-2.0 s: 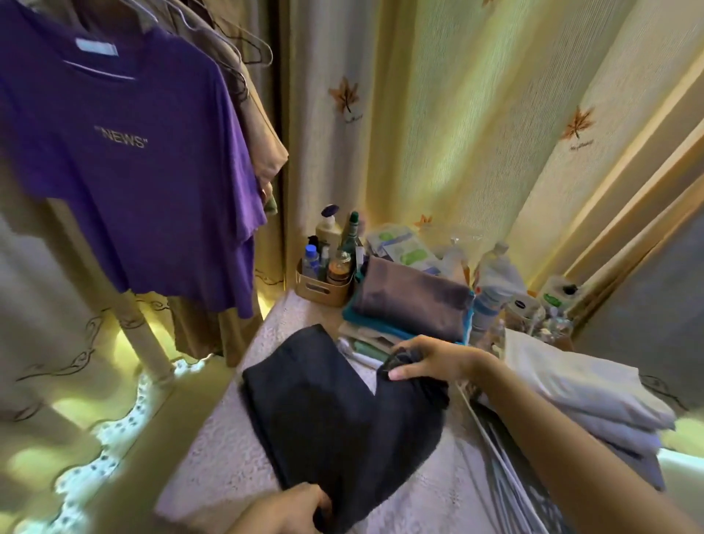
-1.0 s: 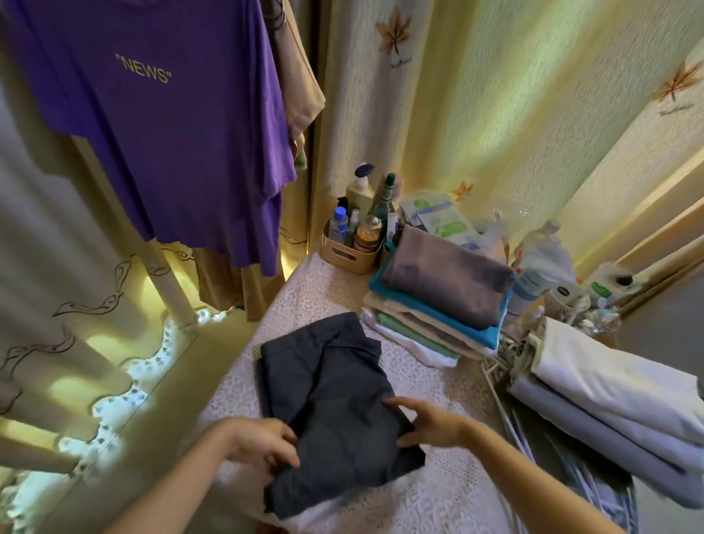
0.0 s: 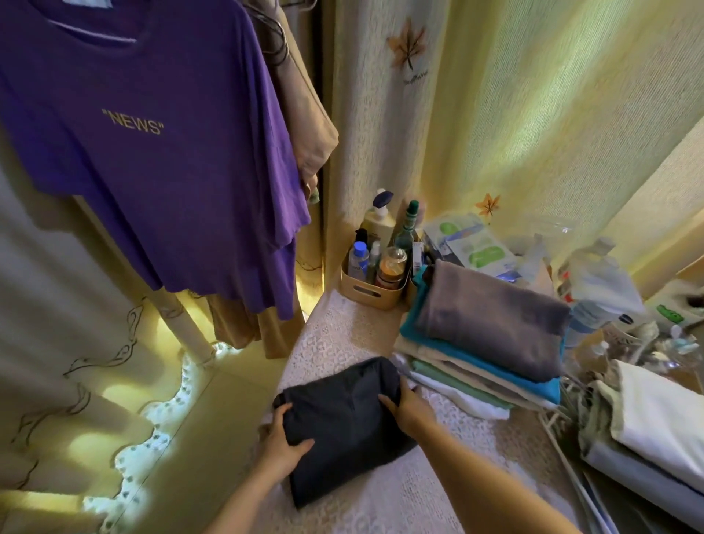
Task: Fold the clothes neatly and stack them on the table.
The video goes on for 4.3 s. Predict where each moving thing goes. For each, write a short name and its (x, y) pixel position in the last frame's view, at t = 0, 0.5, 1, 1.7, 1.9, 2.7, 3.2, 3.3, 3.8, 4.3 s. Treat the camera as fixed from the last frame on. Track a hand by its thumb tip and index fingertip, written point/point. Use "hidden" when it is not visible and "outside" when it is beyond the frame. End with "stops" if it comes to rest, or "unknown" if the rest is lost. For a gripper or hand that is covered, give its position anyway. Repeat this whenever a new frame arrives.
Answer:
black garment: (343, 427) (398, 469) (507, 495) stops
folded gray-brown garment: (492, 322) (492, 322) (490, 318) (490, 336) (440, 426) (422, 460) (422, 460) (422, 460) (422, 460) hidden
folded teal shirt: (479, 362) (479, 362) (479, 362) (479, 362) (479, 362) (500, 325) (508, 322) (491, 339) (426, 458) (407, 478)
left hand: (313, 439)/(292, 404) (336, 441)/(343, 412) (441, 307)/(416, 306) (452, 335)/(445, 315) (395, 413)/(393, 383) (433, 320)/(422, 329) (445, 328)/(460, 313) (426, 355)/(438, 335) (341, 462)/(356, 427) (348, 446)/(328, 431)
right hand: (376, 392)/(399, 374) (442, 486)/(458, 484) (535, 410)/(535, 402) (541, 350)/(515, 355) (491, 436)/(480, 428) (526, 425)/(520, 421) (576, 349)/(532, 346) (567, 346)/(528, 347) (501, 470)/(486, 451) (458, 502)/(469, 489)

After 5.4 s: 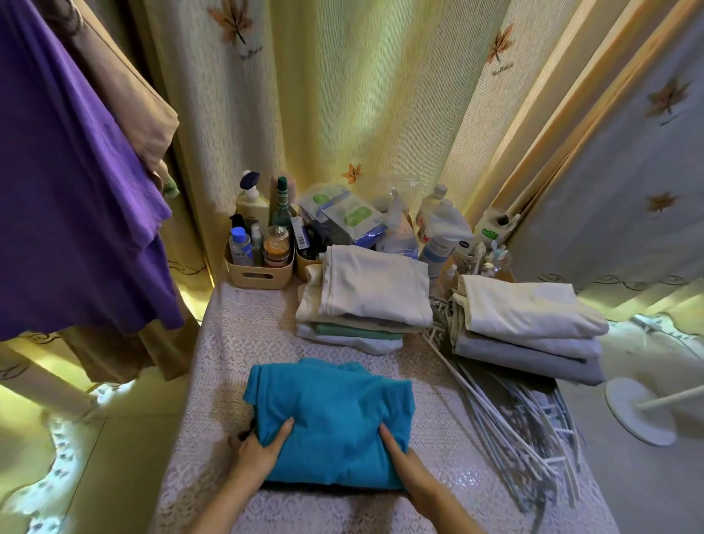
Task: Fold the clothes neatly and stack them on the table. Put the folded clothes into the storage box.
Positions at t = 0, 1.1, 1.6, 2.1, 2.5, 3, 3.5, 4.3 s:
black garment: (324, 486) outside hidden hidden hidden hidden outside hidden
folded teal shirt: (332, 424) outside hidden hidden hidden hidden outside hidden
left hand: (293, 408)/(274, 420) outside unknown
right hand: (375, 426)/(376, 430) (267, 487)/(258, 445) outside unknown

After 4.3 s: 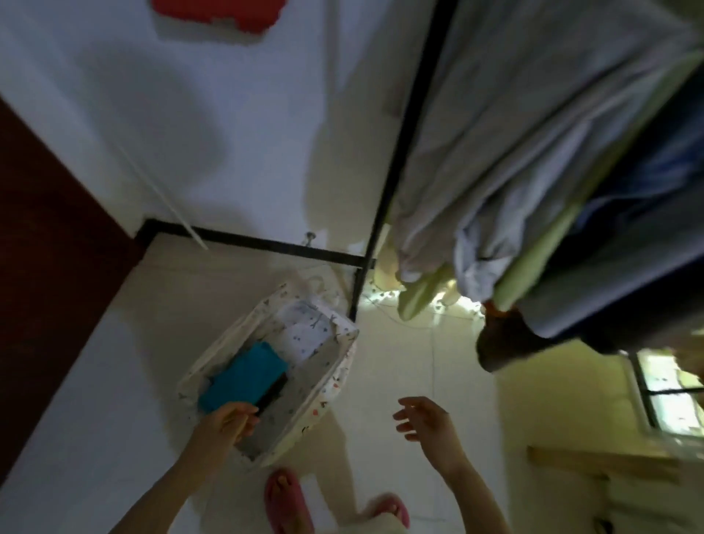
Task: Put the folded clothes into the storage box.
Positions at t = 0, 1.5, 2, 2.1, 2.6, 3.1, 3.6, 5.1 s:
folded white and beige clothes: outside outside outside outside outside outside outside (302, 384)
left hand: (244, 412)/(255, 414) outside outside outside outside outside outside (283, 428)/(239, 431)
right hand: (408, 410)/(397, 409) outside outside outside outside outside outside (334, 352)/(329, 336)

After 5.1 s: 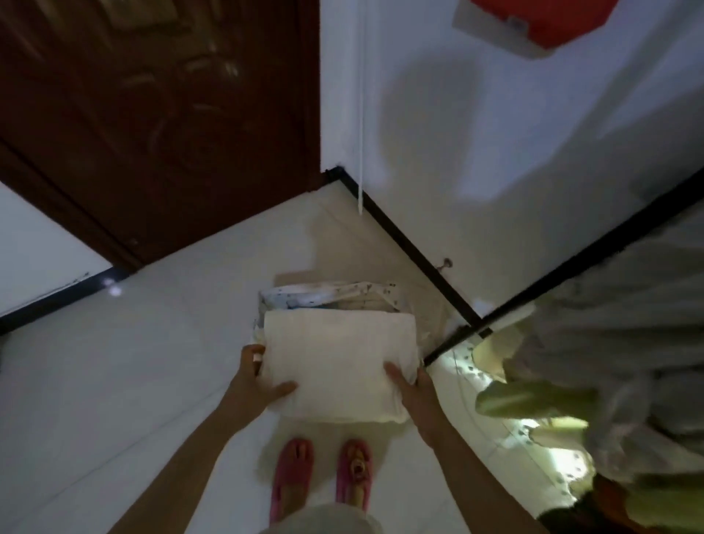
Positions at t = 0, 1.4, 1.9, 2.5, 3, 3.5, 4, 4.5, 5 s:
folded white and beige clothes: (339, 363) (313, 373) stops
left hand: (296, 383)/(268, 353) (291, 372)/(300, 369) (429, 511)/(435, 524) outside outside unknown
right hand: (386, 366)/(394, 348) (383, 383)/(381, 382) outside unknown

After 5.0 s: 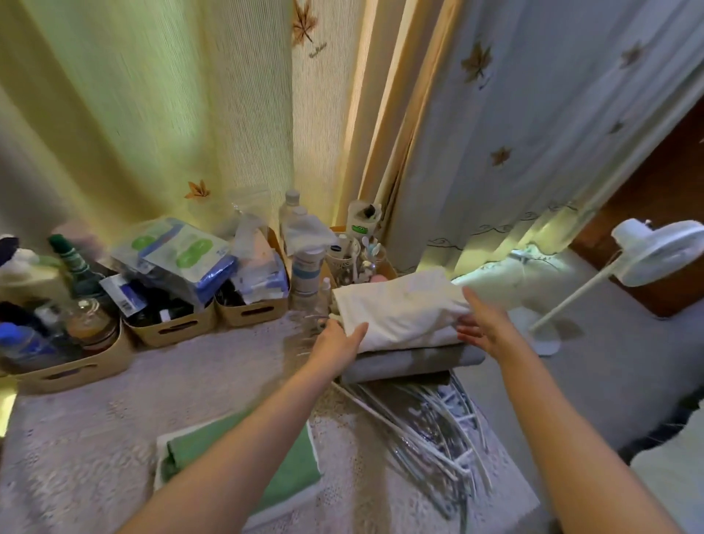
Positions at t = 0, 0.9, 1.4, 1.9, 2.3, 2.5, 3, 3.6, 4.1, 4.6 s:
folded green and white clothes: (248, 468) (248, 468) (251, 496) (255, 524) outside outside outside hidden hidden hidden
folded cream garment: (401, 308) (283, 315) (244, 469) (248, 464) (249, 499) outside outside hidden hidden hidden
left hand: (364, 322)/(333, 325) (230, 362)/(235, 325) (190, 518)/(164, 500) (219, 490)/(185, 490) (210, 517)/(171, 511) outside outside unknown
right hand: (458, 290)/(456, 313) (345, 285)/(334, 285) (313, 448)/(309, 429) (280, 445)/(304, 422) (282, 476)/(299, 449) (265, 512)/(284, 476) outside unknown

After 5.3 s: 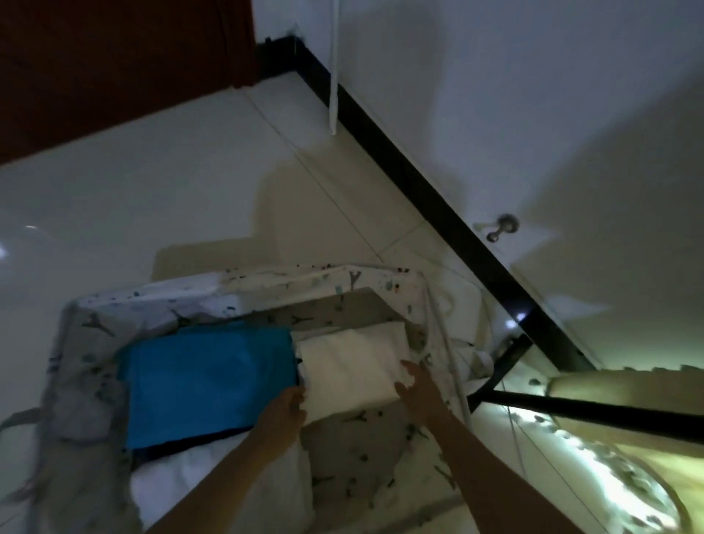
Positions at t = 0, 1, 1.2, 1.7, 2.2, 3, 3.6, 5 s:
folded cream garment: (352, 369) outside outside hidden hidden hidden hidden hidden

